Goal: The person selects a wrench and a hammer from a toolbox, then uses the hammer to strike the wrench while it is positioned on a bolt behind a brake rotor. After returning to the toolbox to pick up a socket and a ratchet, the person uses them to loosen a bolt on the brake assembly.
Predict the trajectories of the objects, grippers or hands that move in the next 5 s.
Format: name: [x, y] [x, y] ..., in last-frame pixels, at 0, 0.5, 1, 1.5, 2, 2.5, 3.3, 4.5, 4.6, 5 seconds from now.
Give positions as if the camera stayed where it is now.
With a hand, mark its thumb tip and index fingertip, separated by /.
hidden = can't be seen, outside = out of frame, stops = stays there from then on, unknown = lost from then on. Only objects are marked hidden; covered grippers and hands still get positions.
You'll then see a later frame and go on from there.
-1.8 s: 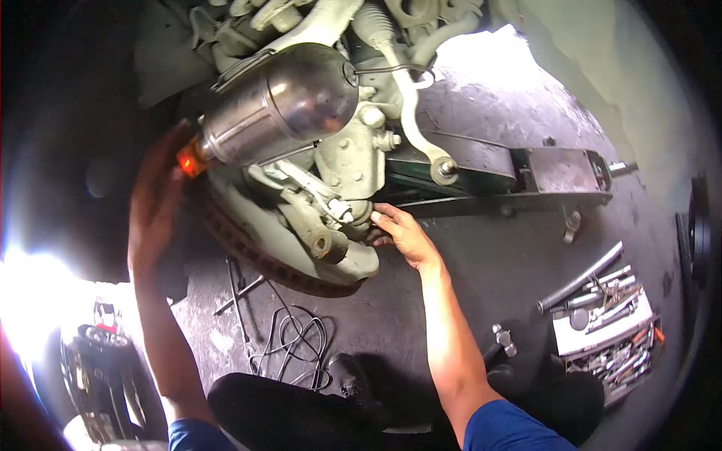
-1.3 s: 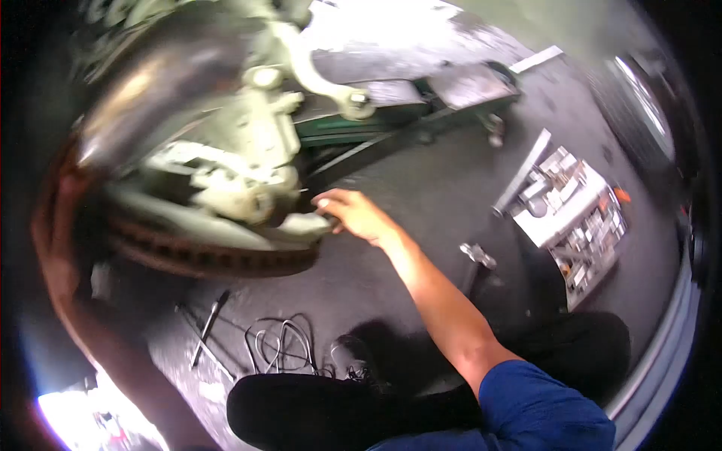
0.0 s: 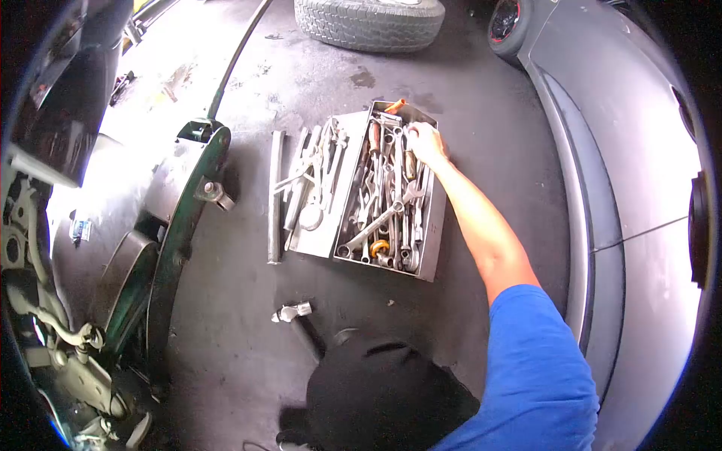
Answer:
ratchet with dark handle: [410, 161] [410, 161] [410, 161] [410, 161] [431, 144] [380, 135] [395, 124] [392, 120] [391, 121] [413, 122]
left hand: [162, 423]/[140, 398] [154, 417]/[136, 392] [254, 371]/[230, 330] [249, 336]/[248, 329] [255, 334]/[256, 332] [248, 326]/[250, 328] [236, 330]/[236, 333] [215, 347]/[219, 350] [218, 345]/[220, 348] [210, 345]/[214, 349]
right hand: [411, 131]/[411, 129] [390, 118]/[391, 114] [332, 208]/[334, 200] [385, 170]/[390, 169] [425, 141]/[423, 138] [371, 137]/[380, 127] [388, 124]/[387, 113] [385, 119]/[385, 116] [384, 121]/[383, 115] [403, 119]/[406, 108]

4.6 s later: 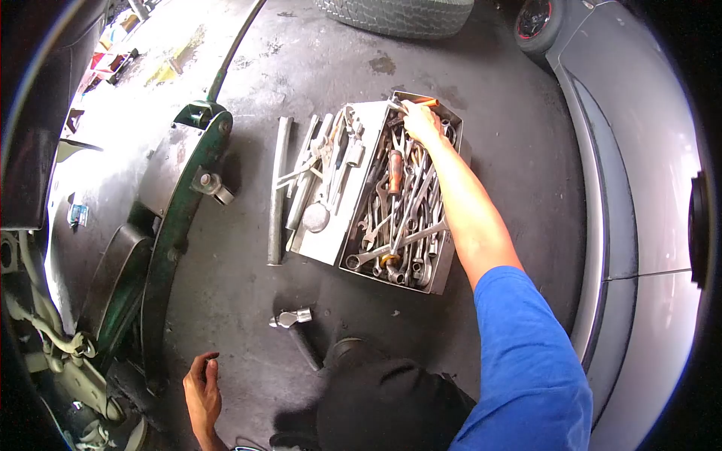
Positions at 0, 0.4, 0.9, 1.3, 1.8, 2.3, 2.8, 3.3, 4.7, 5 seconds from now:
ratchet with dark handle: [413, 116] [437, 119] [465, 128] [460, 133] stops
long steel bar: hidden hidden hidden hidden hidden hidden hidden hidden [381, 135] [317, 140]
slim steel wrench: hidden hidden hidden [413, 196] [430, 169] [421, 175] [335, 154] [328, 160] stops
left hand: [211, 360]/[214, 360] [203, 359]/[208, 360] [208, 351]/[207, 348] [277, 259]/[274, 261] [443, 182]/[422, 172] [423, 186]/[411, 187] [348, 153]/[329, 158] [419, 155]/[403, 143] [420, 72]/[410, 76] [365, 80]/[349, 80]
right hand: [405, 116]/[404, 108] [426, 115]/[431, 103] [451, 122]/[458, 109] [457, 128]/[465, 120] stops

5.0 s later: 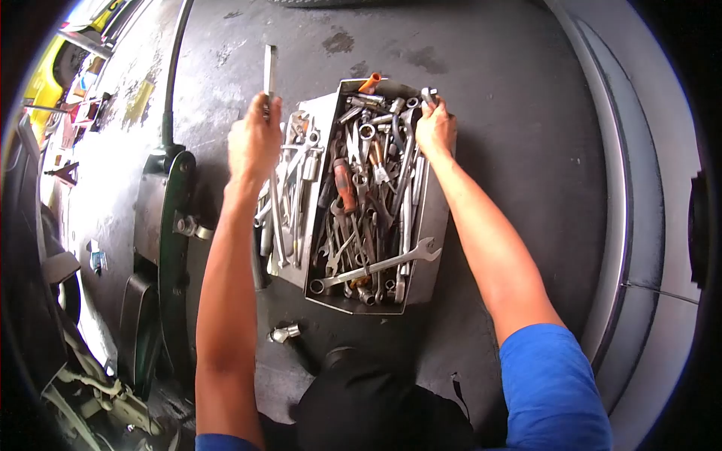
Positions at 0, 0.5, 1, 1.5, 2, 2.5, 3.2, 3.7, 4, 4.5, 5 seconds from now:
deep chrome socket: hidden hidden hidden hidden hidden hidden hidden hidden [356, 131] [335, 170] [338, 180]
long steel bar: [272, 158] [294, 191] stops
red-handled screwdriver: [344, 185] [344, 185] [338, 182] [370, 166] [380, 157] hidden hidden [368, 180] stops
bunch of steel ring wrenches: hidden hidden [365, 164] [358, 187] [358, 173] [373, 161] [380, 165] hidden hidden hidden hidden
left hand: [274, 100]/[264, 101] [293, 150]/[286, 147] [362, 206]/[338, 188] [378, 215]/[371, 172] [389, 191]/[378, 162] [384, 130]/[365, 134] [375, 156]/[361, 157] [359, 146]/[354, 145] [350, 148]/[344, 150] [326, 184]/[318, 174] [327, 182]/[324, 176]

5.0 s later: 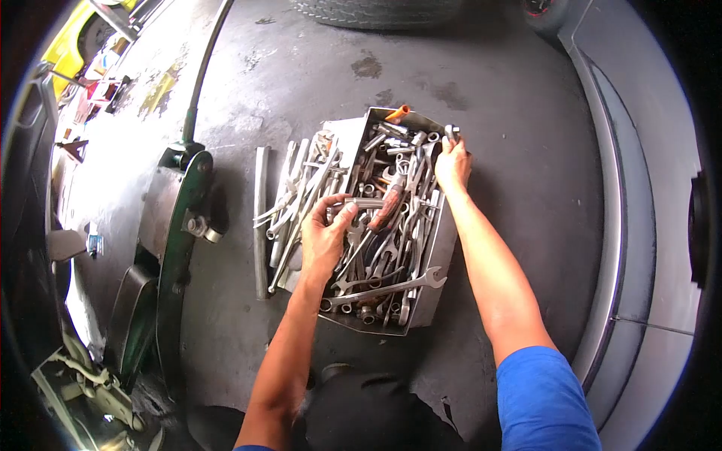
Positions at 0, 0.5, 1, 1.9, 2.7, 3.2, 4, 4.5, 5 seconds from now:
deep chrome socket: [363, 204] [386, 136] [391, 138] [391, 138] [391, 138] [391, 138] hidden hidden hidden
red-handled screwdriver: [387, 207] [387, 207] [391, 203] [385, 168] [365, 153] [364, 159] [363, 167] stops
bunch of steel ring wrenches: hidden hidden hidden hidden hidden hidden [379, 180] [383, 179] [404, 170]
left hand: [354, 205]/[350, 198] [392, 131]/[379, 129] [396, 216]/[385, 198] [420, 183]/[394, 165] [386, 169]/[364, 151] [396, 166]/[400, 147] [376, 197]/[389, 186] [420, 191]/[431, 181] [424, 183]/[408, 179]

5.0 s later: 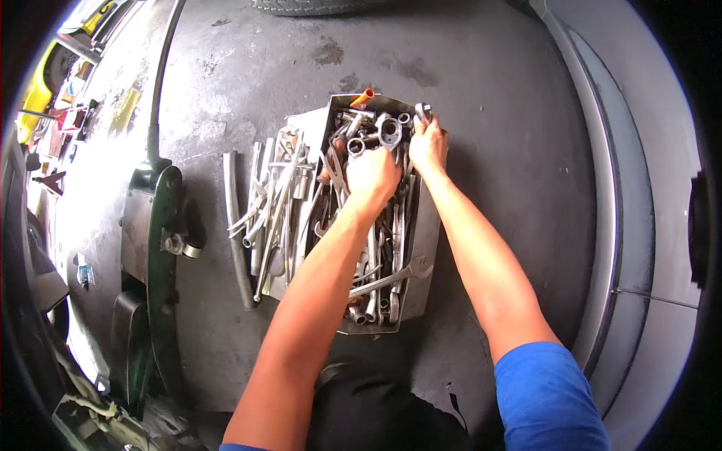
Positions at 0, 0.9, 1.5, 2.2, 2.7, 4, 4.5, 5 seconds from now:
ratchet with dark handle: [426, 126] [426, 126] [286, 323] [249, 412] [265, 408] [238, 426] [238, 428] [244, 421]
short socket extension bar: hidden [263, 272] [218, 386] [227, 398] [238, 400] [208, 407] [206, 408] [212, 401]
large combination wrench: [375, 285] [375, 285] [375, 285] [375, 285] [375, 285] [346, 232] [330, 223] [328, 209]
small yellow tape roll: hidden [351, 303] [351, 303] [351, 303] [351, 303] [344, 270] [301, 183] hidden
bunch of steel ring wrenches: [375, 158] [363, 179] [363, 179] [363, 179] [363, 179] hidden hidden hidden
left hand: [398, 170]/[381, 167] [263, 269]/[273, 261] [211, 387]/[205, 370] [216, 399]/[216, 382] [233, 404]/[229, 382] [194, 406]/[197, 390] [194, 409]/[196, 392] [201, 401]/[202, 385]
right hand: [415, 119]/[427, 113] [416, 116]/[428, 111] [254, 330]/[256, 299] [234, 418]/[241, 414] [259, 418]/[264, 402] [353, 275]/[348, 261] [306, 186]/[303, 197] [281, 186]/[297, 166]

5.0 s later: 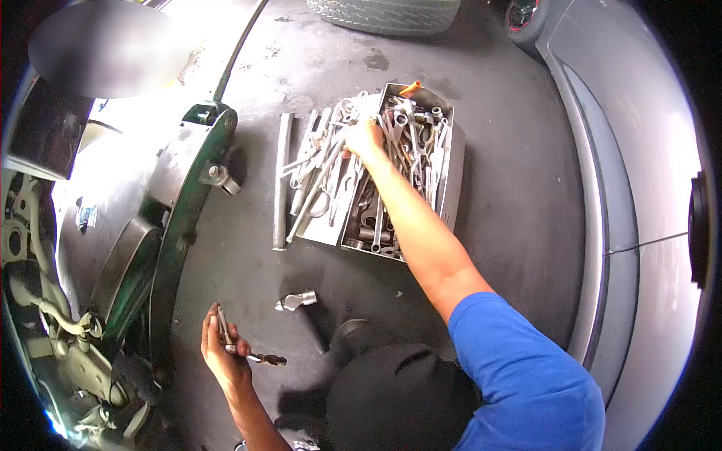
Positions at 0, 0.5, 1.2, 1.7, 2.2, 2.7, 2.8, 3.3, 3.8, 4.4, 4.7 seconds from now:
ratchet with dark handle: [256, 356] [259, 360] [257, 362] [256, 357] [254, 356] [250, 365] [253, 364] [264, 365] [235, 339] [171, 413] [154, 417]
short socket extension bar: [223, 326] [225, 328] [224, 332] [223, 328] [221, 326] [215, 336] [219, 335] [246, 325] [243, 316] [167, 396] [152, 390]
small steel socket: hidden hidden hidden hidden hidden hidden hidden [402, 163] [302, 232] [186, 326] [149, 359]
left hand: [211, 320]/[215, 305] [213, 323]/[218, 308] [212, 327]/[217, 313] [210, 322]/[217, 309] [208, 319]/[215, 308] [203, 331]/[210, 318] [207, 330]/[213, 316] [239, 324]/[245, 310] [196, 318]/[237, 326] [131, 398]/[168, 398] [121, 411]/[151, 400]
right hand: [345, 132]/[359, 122] [334, 152]/[354, 117] [346, 141]/[352, 130] [377, 131]/[419, 108] [370, 120]/[406, 98] [404, 137]/[419, 116] [389, 163]/[390, 148] [400, 163]/[400, 153] [301, 216]/[282, 230] [160, 392]/[161, 380] [118, 357]/[137, 349]

